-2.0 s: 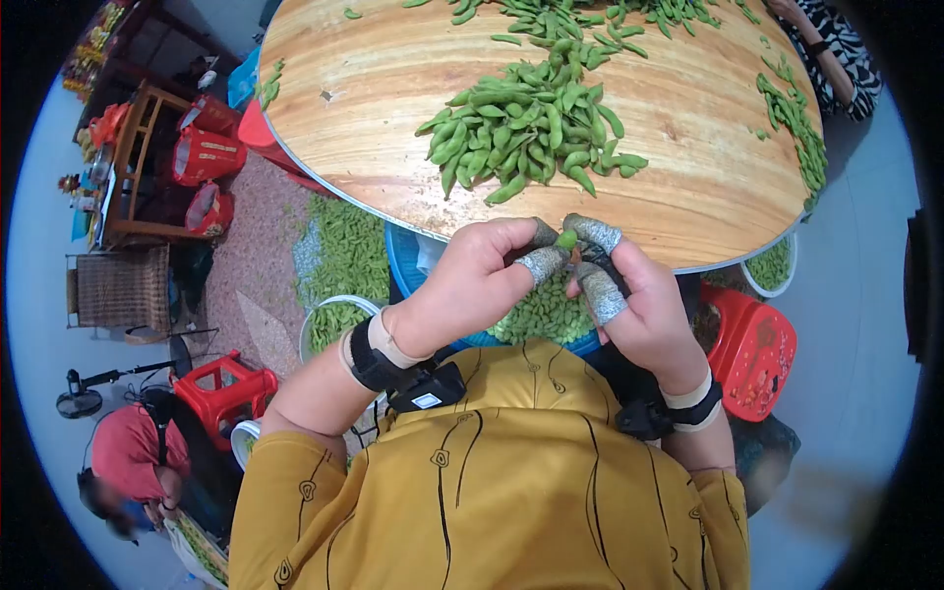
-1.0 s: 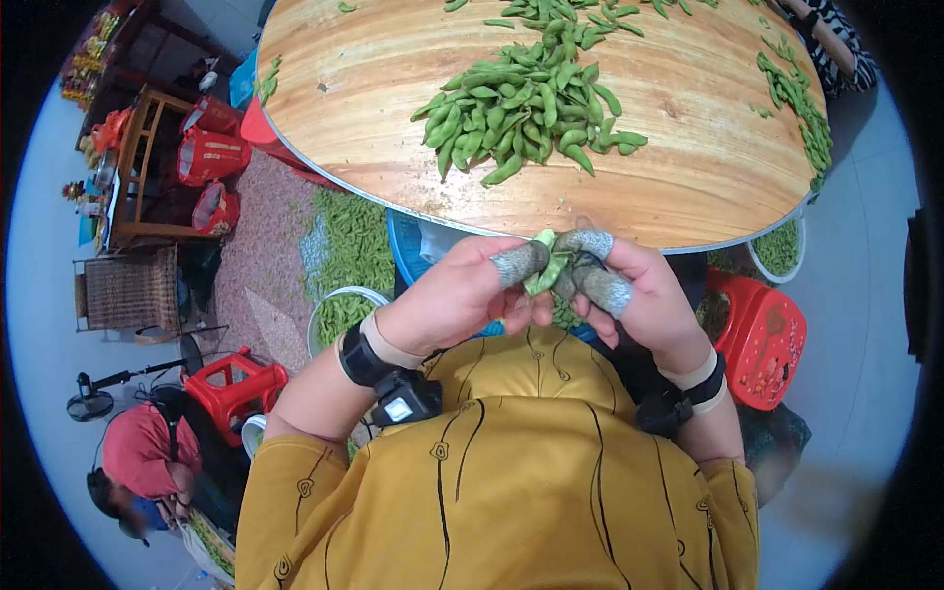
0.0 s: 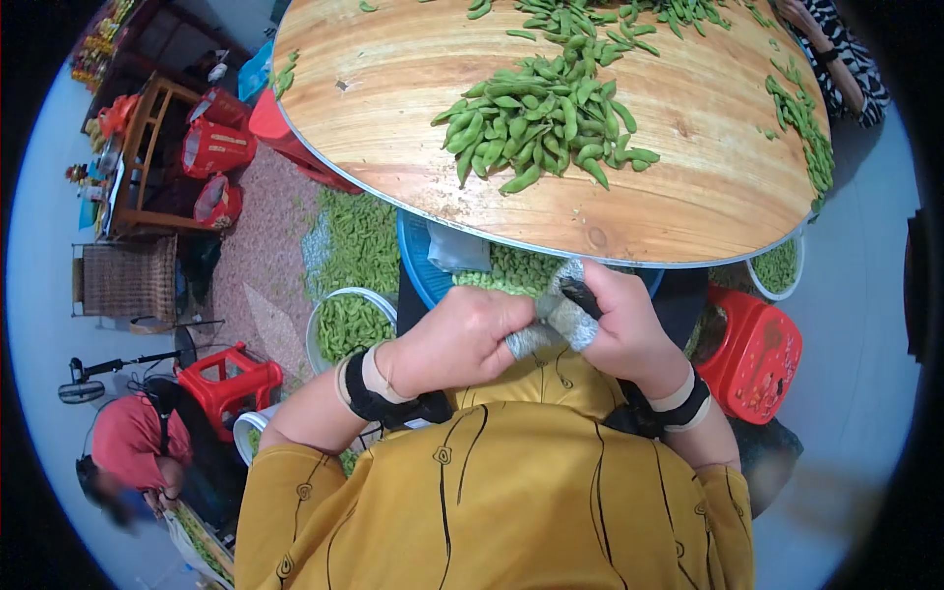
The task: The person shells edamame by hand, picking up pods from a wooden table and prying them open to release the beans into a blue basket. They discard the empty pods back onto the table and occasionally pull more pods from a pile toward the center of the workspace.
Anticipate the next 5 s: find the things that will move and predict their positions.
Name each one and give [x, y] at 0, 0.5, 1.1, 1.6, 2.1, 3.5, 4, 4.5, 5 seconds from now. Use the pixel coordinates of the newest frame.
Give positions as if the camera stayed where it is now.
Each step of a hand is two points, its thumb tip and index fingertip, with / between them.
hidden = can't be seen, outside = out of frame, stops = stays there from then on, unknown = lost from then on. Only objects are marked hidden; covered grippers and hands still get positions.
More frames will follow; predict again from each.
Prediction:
green edamame pod: [521, 180] [521, 180] [546, 203] [564, 235] [565, 253] [558, 278] [567, 274] [562, 265] [560, 267]
left hand: [532, 328]/[527, 322] [427, 319]/[421, 308] [508, 229]/[517, 213] [551, 266]/[564, 256] [535, 263]/[546, 250] [540, 293]/[554, 296] [548, 291]/[554, 295] [553, 278]/[558, 275] [538, 267]/[540, 280]
right hand: [551, 309]/[562, 287] [546, 312]/[558, 297] [577, 282]/[581, 259] [589, 264]/[579, 239] [589, 285]/[565, 241] [573, 284]/[575, 260] [578, 284]/[569, 282] [584, 270]/[575, 259] [594, 282]/[596, 256]

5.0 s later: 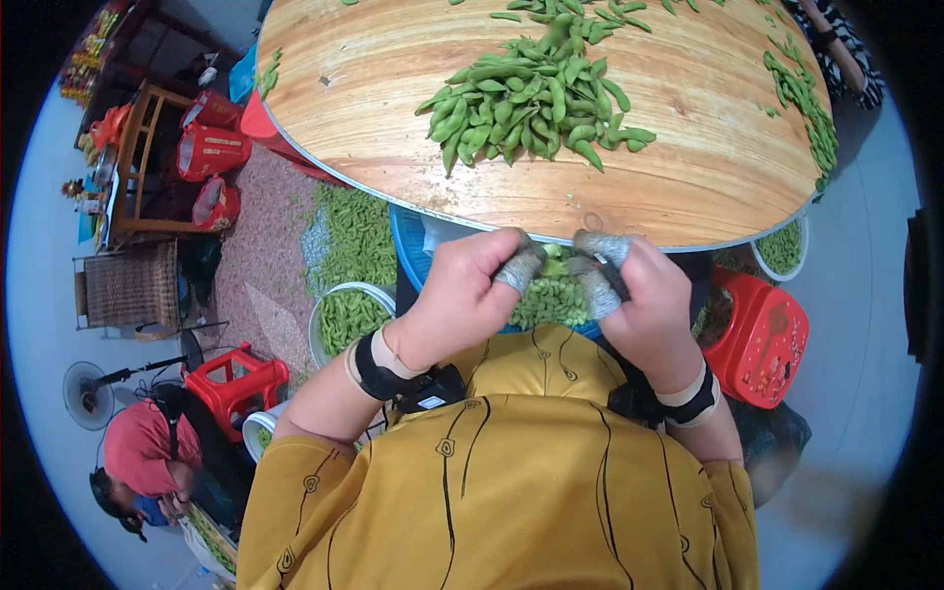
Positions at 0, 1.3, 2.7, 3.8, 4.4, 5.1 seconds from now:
green edamame pod: [587, 152] [562, 189] [563, 276] hidden hidden hidden
green edamame pod: [637, 134] [637, 134] [637, 134] hidden [584, 221] [572, 245]
left hand: [530, 256]/[532, 270] [552, 218]/[571, 220] [537, 264]/[548, 283] [593, 236]/[583, 237] [568, 241]/[584, 244] [542, 241]/[577, 254]
right hand: [589, 270]/[590, 243] [610, 239]/[603, 198] [565, 293]/[578, 271] [631, 250]/[616, 199] [613, 266]/[588, 216] [597, 259]/[565, 229]

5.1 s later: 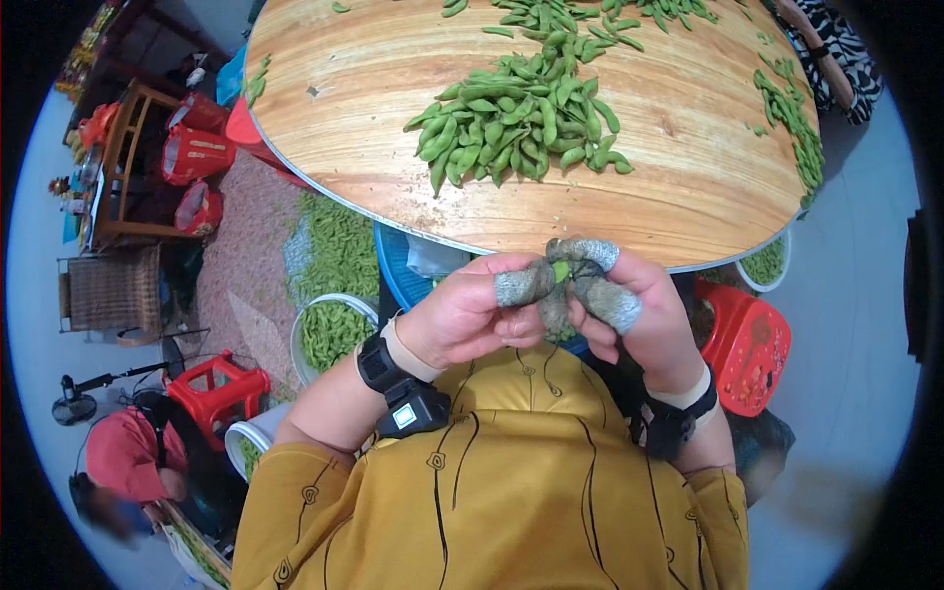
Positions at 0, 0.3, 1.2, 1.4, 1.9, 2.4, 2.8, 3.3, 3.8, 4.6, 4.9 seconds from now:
green edamame pod: [561, 271] [546, 256] [462, 262] [360, 253] hidden hidden hidden hidden hidden hidden hidden
green edamame pod: [600, 155] [600, 155] [600, 155] [600, 155] [608, 198] [557, 221] [561, 232] [555, 267] [555, 252] [551, 281] [553, 261]
left hand: [531, 269]/[565, 280] [529, 272]/[536, 278] [448, 281]/[457, 284] [361, 278]/[354, 276] [499, 232]/[522, 219] [553, 244]/[566, 245] [543, 248]/[549, 246] [545, 285]/[548, 283] [537, 265]/[536, 263] [533, 304]/[546, 313] [538, 278]/[558, 241]
right hand: [586, 286]/[554, 256] [571, 283]/[544, 248] [570, 253]/[576, 216] [603, 176]/[622, 146] [639, 190]/[641, 152] [598, 265]/[582, 216] [593, 269]/[565, 225] [583, 281]/[551, 261] [587, 290]/[555, 257] [565, 292]/[567, 268] [579, 269]/[572, 257]

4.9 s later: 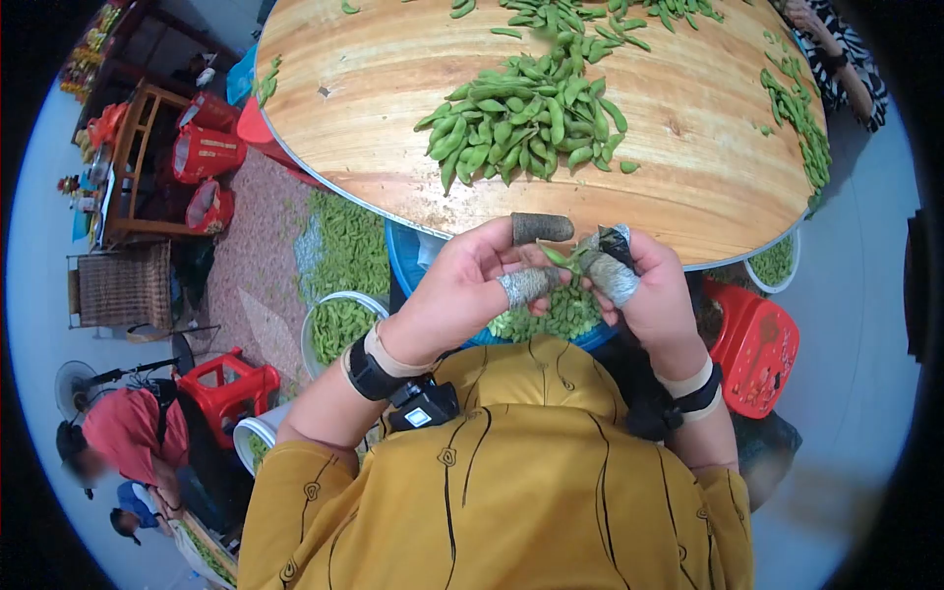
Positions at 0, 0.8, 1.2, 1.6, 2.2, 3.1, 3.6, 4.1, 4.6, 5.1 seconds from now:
short green edamame pod: [628, 167] [628, 167] [628, 167] [628, 167] [628, 167] [568, 237] [563, 257] [587, 270] hidden hidden
green edamame pod: hidden hidden hidden hidden hidden [610, 147] [610, 147] [610, 147] [610, 147] [602, 177]
left hand: [545, 274]/[565, 238] [541, 263]/[557, 248] [531, 265]/[546, 272] [537, 267]/[550, 280] [404, 287]/[399, 253] [564, 256]/[577, 263] [537, 260]/[555, 279] [572, 267]/[578, 291] [421, 308]/[421, 325] [468, 281]/[476, 271]
right hand: [586, 266]/[579, 255] [588, 287]/[569, 235] [572, 294]/[554, 244] [567, 292]/[566, 262] [595, 236]/[605, 218] [595, 276]/[573, 227] [578, 291]/[559, 254] [590, 281]/[590, 264] [580, 267]/[581, 238] [606, 173]/[615, 159]

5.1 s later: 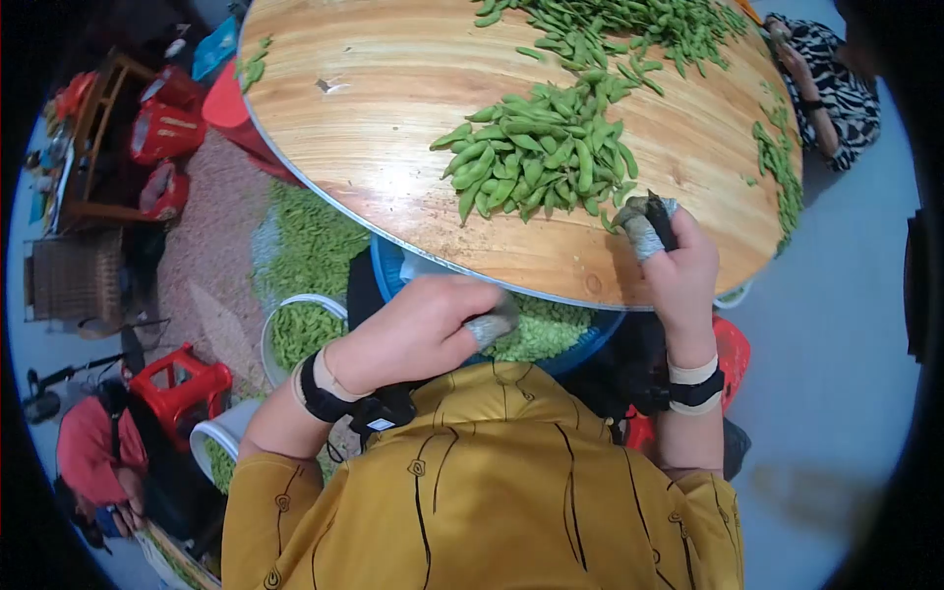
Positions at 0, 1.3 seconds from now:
green edamame pod: [617, 224] [587, 294]
left hand: [498, 325]/[502, 313] [573, 290]/[594, 308]
right hand: [628, 227]/[636, 213] [603, 324]/[588, 291]

